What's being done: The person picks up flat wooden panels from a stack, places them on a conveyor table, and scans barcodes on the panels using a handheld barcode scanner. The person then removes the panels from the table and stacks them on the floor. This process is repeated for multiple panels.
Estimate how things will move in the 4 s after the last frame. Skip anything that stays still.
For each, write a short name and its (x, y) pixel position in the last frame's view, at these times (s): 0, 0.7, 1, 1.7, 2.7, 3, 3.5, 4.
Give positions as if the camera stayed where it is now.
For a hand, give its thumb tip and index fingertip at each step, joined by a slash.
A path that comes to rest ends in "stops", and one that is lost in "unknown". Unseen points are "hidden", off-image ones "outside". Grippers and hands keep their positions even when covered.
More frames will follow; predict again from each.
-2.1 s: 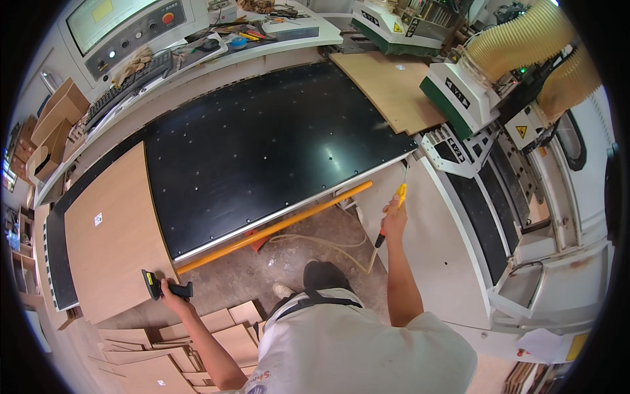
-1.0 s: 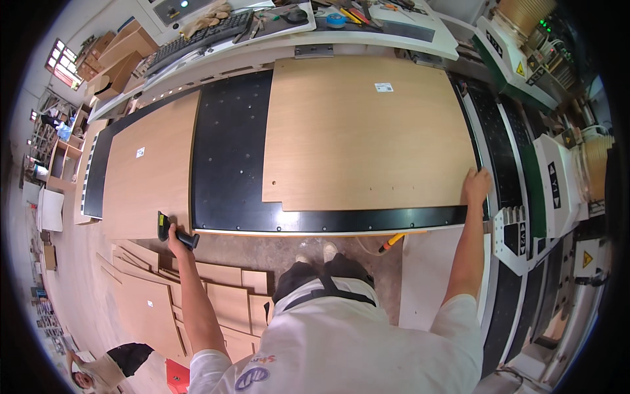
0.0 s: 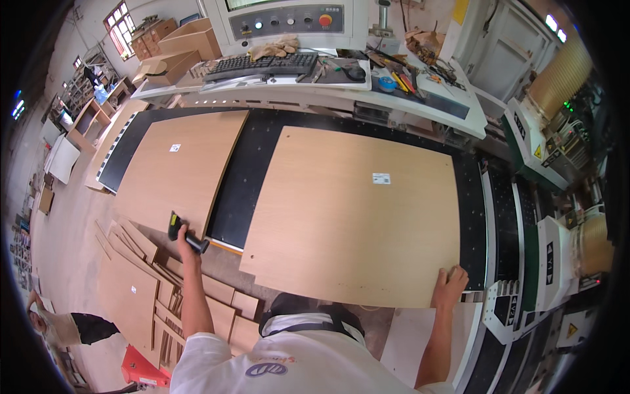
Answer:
black handheld barcode scanner: (183, 231) (244, 272) (211, 297) (246, 246) (191, 211) (203, 220) (223, 262) (221, 278)
notched wooden panel with label: (356, 217) (183, 158) (183, 158) (183, 158) (210, 158) (209, 163) (211, 182) (203, 205)
notched wooden panel with label: (182, 172) (205, 191) (246, 223) (379, 211) (418, 204) (430, 202) (428, 196) (423, 203)
left hand: (184, 225)/(186, 225) (251, 277)/(256, 285) (213, 295)/(223, 301) (246, 250)/(250, 256) (195, 208)/(197, 213) (204, 216)/(206, 222) (227, 261)/(230, 267) (223, 276)/(233, 280)
right hand: (444, 273)/(458, 266) (272, 216)/(270, 216) (343, 244)/(343, 240) (468, 254)/(478, 248) unknown

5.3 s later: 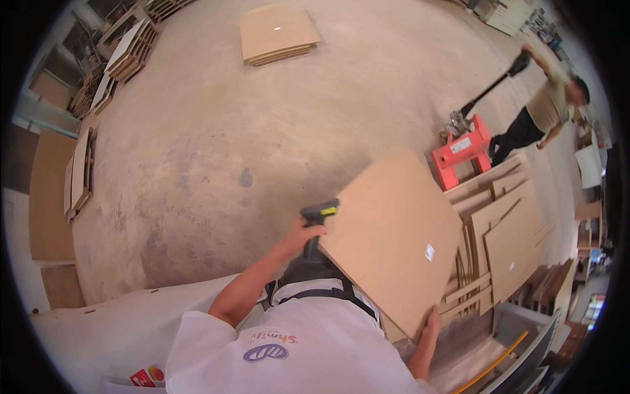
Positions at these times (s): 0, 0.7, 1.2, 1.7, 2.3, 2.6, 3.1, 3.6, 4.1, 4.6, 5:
black handheld barcode scanner: (317, 221) (217, 109) (223, 64) (241, 53) (189, 119) (252, 67) (361, 172) (370, 183) (286, 232) (318, 256) (431, 240)
notched wooden panel with label: (394, 239) (289, 108) (280, 62) (276, 19) stops
notched wooden panel with label: (512, 251) (512, 251) (512, 251) (512, 251) (512, 251) (512, 251) (512, 251) (512, 251) (512, 251) (502, 258) (463, 280)
left hand: (324, 230)/(322, 229) (220, 106)/(222, 115) (226, 61)/(228, 66) (242, 52)/(240, 57) (189, 121)/(186, 122) (254, 70)/(252, 70) (349, 166)/(354, 161) (366, 188)/(360, 181) (289, 243)/(278, 236) (319, 266)/(310, 266) (431, 246)/(427, 247)
right hand: (435, 305)/(429, 311) (359, 122)/(365, 134) (320, 64)/(324, 74) (259, 53)/(263, 54) (288, 172)/(290, 171) (273, 183)/(272, 187) (270, 246)/(266, 244) (340, 303)/(336, 301) (470, 267)/(467, 266) (479, 260)/(475, 262) (412, 309)/(409, 304)

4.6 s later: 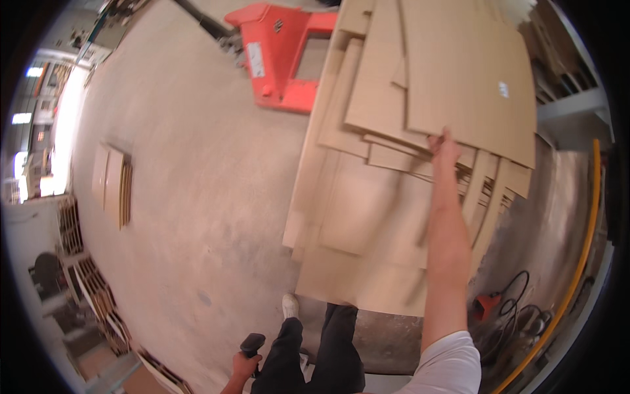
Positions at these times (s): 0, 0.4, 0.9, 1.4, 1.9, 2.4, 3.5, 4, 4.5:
black handheld barcode scanner: (252, 348) (324, 225) (322, 263) (494, 367) (543, 376) hidden (522, 364) (566, 319) (519, 371)
notched wooden panel with label: (471, 79) (448, 204) (472, 339) outside outside (531, 391) hidden (584, 314) hidden
left hand: (260, 357)/(256, 360) (334, 231)/(333, 235) (329, 258)/(330, 263) (493, 373)/(487, 369) (534, 384)/(536, 377) unknown
right hand: (444, 127)/(441, 134) (409, 295)/(403, 288) outside outside outside outside (497, 376)/(492, 372) (460, 389)/(457, 386) outside

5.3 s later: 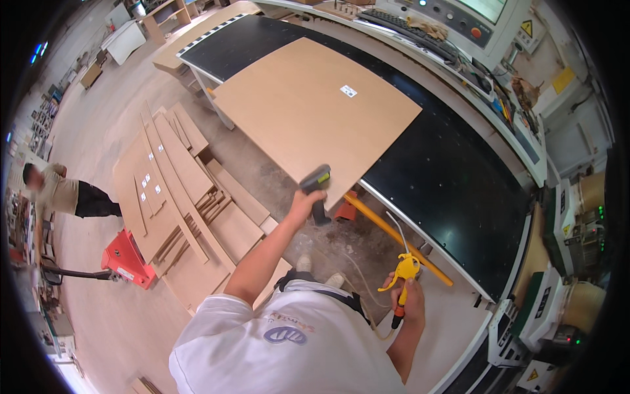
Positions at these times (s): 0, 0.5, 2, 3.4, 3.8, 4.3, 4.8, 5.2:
black handheld barcode scanner: (317, 188) (304, 167) (285, 156) (270, 198) (270, 165) (271, 144) stops
yellow air blow gun: (406, 273) (366, 298) (447, 321) (404, 265) (433, 268) (448, 316) (454, 312) (456, 314)
notched wooden panel with label: (315, 116) (307, 101) (307, 94) (294, 119) (301, 96) (303, 86) stops
left hand: (324, 191)/(323, 194) (311, 169)/(311, 176) (289, 158)/(290, 164) (274, 193)/(274, 193) (277, 162)/(278, 164) (278, 140)/(279, 146) stops
right hand: (413, 276)/(392, 275) (371, 303)/(360, 312) (459, 324)/(446, 315) (411, 269)/(390, 273) (427, 269)/(413, 272) (448, 317)/(436, 312) (456, 313)/(443, 308) (457, 314)/(444, 310)

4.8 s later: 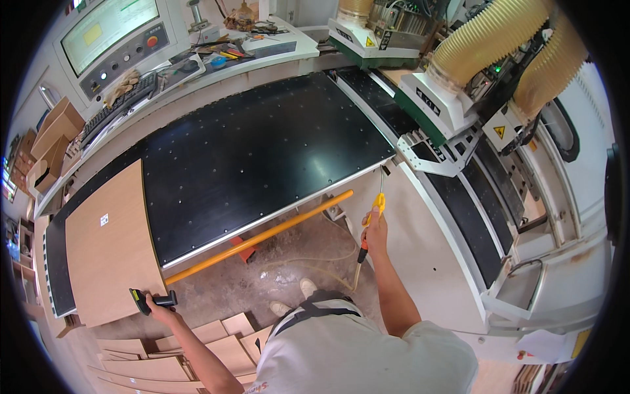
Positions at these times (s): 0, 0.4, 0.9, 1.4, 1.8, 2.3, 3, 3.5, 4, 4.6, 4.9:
yellow air blow gun: (378, 207) (382, 205) (383, 206) (385, 204) (386, 206) (387, 208) (301, 253) (281, 288) (371, 216) (385, 199) (325, 207)
right hand: (378, 207)/(367, 217) (381, 206)/(370, 216) (381, 208)/(372, 218) (383, 206)/(374, 216) (385, 207)/(375, 218) (386, 209)/(376, 219) (319, 243)/(317, 260) (305, 275)/(312, 289) (378, 208)/(370, 218) (390, 197)/(386, 199) (334, 202)/(334, 202)

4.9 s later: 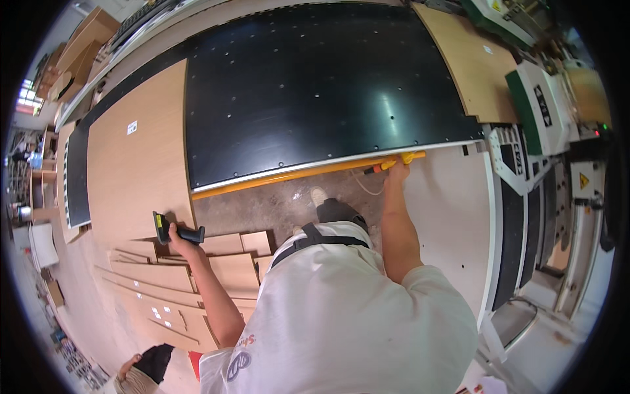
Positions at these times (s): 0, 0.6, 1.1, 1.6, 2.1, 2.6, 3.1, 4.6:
black handheld barcode scanner: (171, 230) (171, 238) (174, 237) (178, 234) (157, 230) (219, 215) (179, 275) (187, 205)
yellow air blow gun: (396, 163) (381, 165) stops
notched wooden panel with label: (472, 67) (411, 55) (344, 63) (342, 76) (294, 71) (247, 77) (146, 107) (168, 114)
notched wooden panel with label: (138, 163) (138, 159) (140, 162) (139, 164) (129, 151) (155, 159) (244, 144) (396, 58)
left hand: (171, 224)/(175, 222) (170, 232)/(171, 230) (172, 231)/(175, 232) (174, 229)/(182, 230) (152, 223)/(159, 221) (222, 213)/(234, 214) (178, 270)/(187, 268) (186, 200)/(194, 205)
right hand: (400, 154)/(399, 153) (476, 115)/(485, 116) (452, 91)/(463, 89) (456, 136)/(467, 129) (411, 123)/(431, 106) (264, 148)/(276, 128) (375, 135)/(369, 131) (379, 140)/(384, 106)

